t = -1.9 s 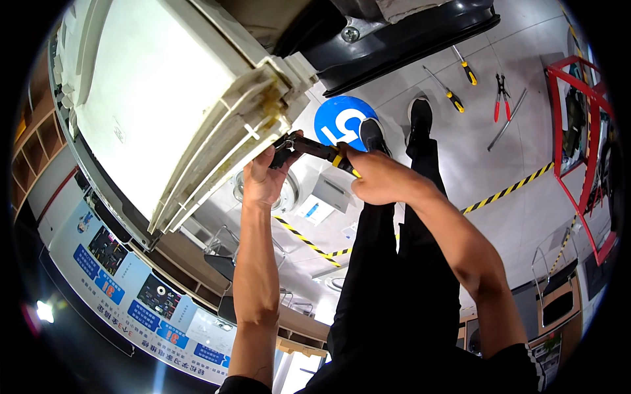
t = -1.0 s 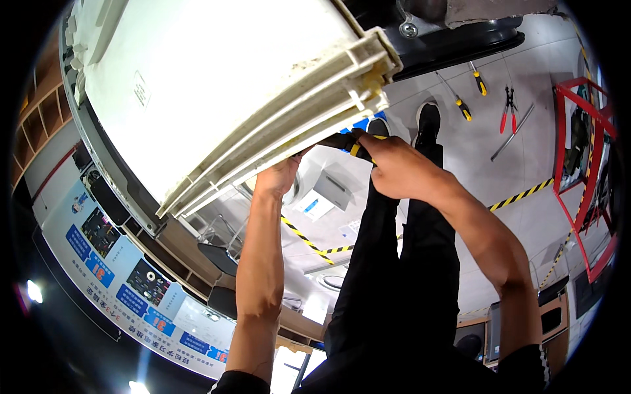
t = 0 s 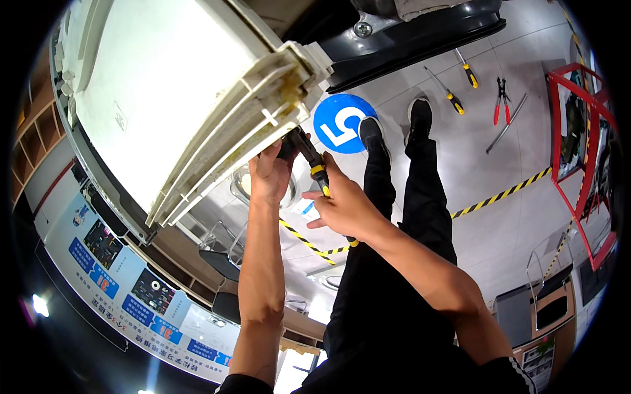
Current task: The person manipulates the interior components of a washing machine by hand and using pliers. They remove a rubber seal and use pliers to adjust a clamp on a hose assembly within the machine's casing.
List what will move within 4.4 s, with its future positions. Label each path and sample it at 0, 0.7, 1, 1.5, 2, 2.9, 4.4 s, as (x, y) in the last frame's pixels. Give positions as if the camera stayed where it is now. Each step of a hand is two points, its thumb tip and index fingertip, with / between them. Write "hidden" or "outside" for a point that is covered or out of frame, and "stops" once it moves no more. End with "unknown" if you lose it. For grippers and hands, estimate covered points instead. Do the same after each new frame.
yellow and black combination pliers: (317, 169) (330, 165) (406, 178) (474, 189) (426, 213) (374, 192) outside
black rubber hose with spring clamp: (286, 149) (281, 148) (265, 135) (286, 136) (274, 132) (280, 133) (304, 140)
left hand: (276, 138)/(282, 121) (261, 142)/(274, 125) (252, 136)/(270, 121) (272, 124)/(289, 119) (286, 120)/(293, 115) (289, 120)/(291, 119) (313, 115)/(314, 111)
right hand: (321, 197)/(322, 153) (339, 191)/(335, 149) (404, 195)/(404, 171) (466, 195)/(467, 181) (429, 224)/(410, 194) (371, 226)/(356, 194) unknown

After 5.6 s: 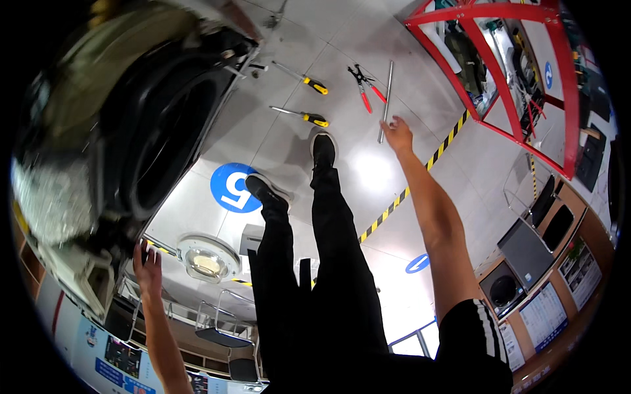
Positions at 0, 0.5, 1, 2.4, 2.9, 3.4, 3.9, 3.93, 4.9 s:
red-handled hose clamp pliers: (365, 86) (365, 82) (358, 115) (182, 308) (180, 310) (179, 309) (173, 313) (172, 313) (166, 311)
left hand: (134, 249)/(137, 239) (118, 268)/(123, 258) (122, 255)/(133, 249) (245, 303)/(243, 294) (248, 307)/(240, 296) (245, 309)/(240, 294) (241, 318)/(235, 302) (241, 317)/(234, 302) (240, 320)/(230, 308)
right hand: (380, 120)/(392, 116) (363, 104)/(380, 91) (353, 140)/(364, 137) (227, 296)/(240, 293) (227, 298)/(245, 301) (230, 299)/(247, 302) (228, 285)/(245, 306) (228, 285)/(244, 307) (223, 288)/(246, 312)

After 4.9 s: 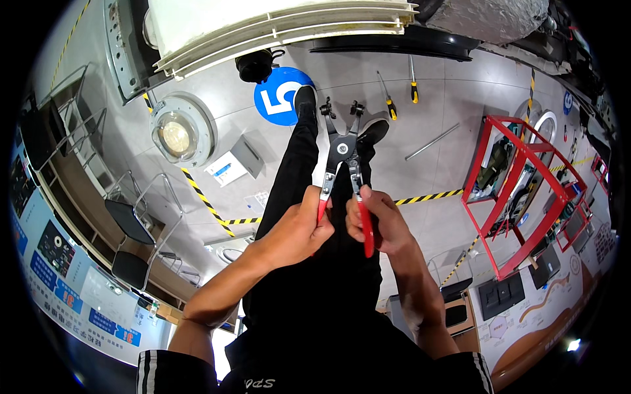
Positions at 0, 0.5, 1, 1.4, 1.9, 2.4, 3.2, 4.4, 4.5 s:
red-handled hose clamp pliers: (342, 169) (343, 173) (336, 168) (332, 169) (346, 175) (333, 165) stops
left hand: (328, 224)/(323, 206) (307, 217)/(312, 202) (308, 213)/(310, 203) (307, 208)/(314, 194) (325, 212)/(333, 187) (325, 206)/(329, 183) (328, 195)/(331, 174) (309, 200)/(314, 173) (310, 200)/(313, 171)
right hand: (364, 183)/(364, 219) (385, 176)/(374, 219) (377, 178)/(361, 217) (369, 202)/(331, 186) (335, 227)/(318, 189) (360, 184)/(335, 199) (342, 193)/(357, 158) (364, 195)/(329, 171) (366, 199)/(329, 170)

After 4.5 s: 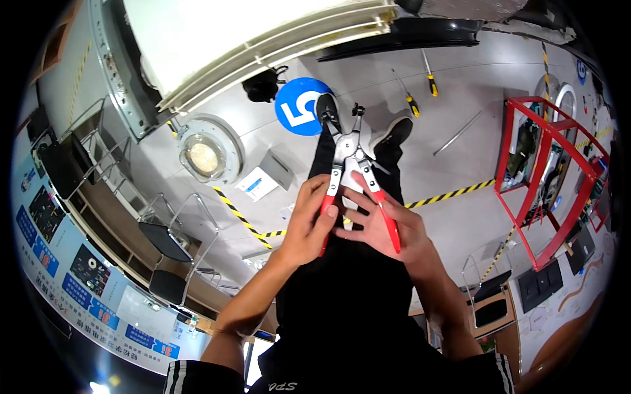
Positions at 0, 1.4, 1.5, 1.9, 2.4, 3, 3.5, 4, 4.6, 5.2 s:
red-handled hose clamp pliers: (350, 169) (329, 139) (324, 136) (315, 137) (314, 136) (330, 131) (339, 123) (350, 112) (352, 112) (357, 113)
black rubber hose with spring clamp: (261, 86) (267, 90) (267, 89) (269, 88) (271, 87) (271, 90) (270, 88) (274, 89) (273, 92) (273, 95)
left hand: (334, 210)/(335, 180) (268, 80)/(278, 81) (268, 81)/(279, 81) (270, 81)/(280, 78) (269, 80)/(279, 77) (266, 82)/(277, 80) (265, 82)/(278, 80) (268, 82)/(281, 80) (272, 85)/(281, 80) (275, 85)/(279, 76)
right hand: (389, 203)/(351, 177) (341, 173)/(328, 142) (336, 172)/(324, 140) (324, 174)/(317, 140) (321, 170)/(314, 136) (347, 162)/(341, 133) (367, 156)/(340, 118) (396, 141)/(353, 109) (388, 138)/(356, 116) (383, 146)/(368, 128)

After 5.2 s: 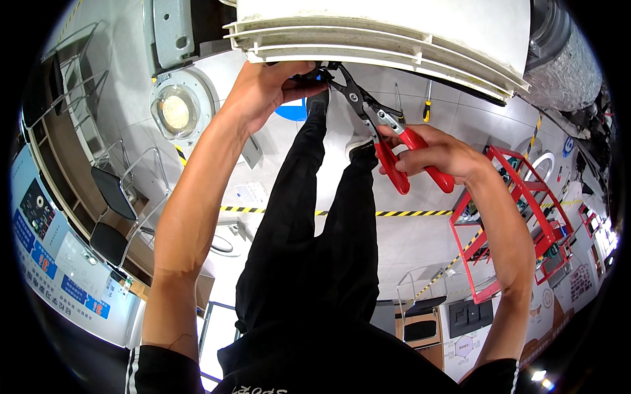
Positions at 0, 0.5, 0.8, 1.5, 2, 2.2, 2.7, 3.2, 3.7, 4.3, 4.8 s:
red-handled hose clamp pliers: (381, 124) (378, 128) (370, 130) (366, 131) (356, 134) (356, 134) (351, 133) (373, 133) (379, 130) (373, 130) (369, 132)
left hand: (313, 64)/(316, 56) (313, 58)/(315, 57) (308, 56)/(315, 58) (309, 52)/(317, 58) (300, 51)/(319, 63) (303, 53)/(319, 59) (309, 56)/(322, 62) (303, 52)/(317, 59) (304, 57)/(315, 61) (296, 52)/(316, 58) (300, 56)/(319, 60)
right hand: (401, 167)/(381, 141) (399, 176)/(387, 151) (387, 181)/(375, 161) (381, 183)/(376, 170) (364, 192)/(353, 148) (367, 188)/(358, 144) (360, 185)/(355, 136) (392, 174)/(374, 149) (405, 179)/(393, 157) (398, 178)/(374, 134) (387, 180)/(368, 146)

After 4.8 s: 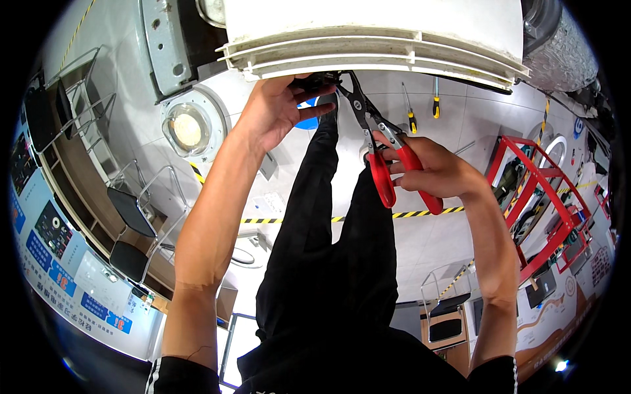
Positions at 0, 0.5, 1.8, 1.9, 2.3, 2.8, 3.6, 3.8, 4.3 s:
red-handled hose clamp pliers: (379, 135) (370, 137) (368, 141) (368, 140) (373, 139) (382, 135) (380, 160) (383, 161) (400, 164)
left hand: (302, 66)/(322, 68) (306, 66)/(325, 69) (288, 60)/(325, 64) (288, 62)/(326, 65) (290, 59)/(328, 64) (297, 55)/(332, 65) (293, 61)/(327, 71) (292, 57)/(326, 69) (376, 204)/(381, 203)
right hand: (400, 181)/(378, 149) (389, 182)/(365, 140) (393, 182)/(367, 139) (389, 180)/(366, 141) (392, 179)/(370, 140) (404, 172)/(378, 128) (390, 201)/(375, 168) (391, 209)/(377, 168) (438, 178)/(387, 172)

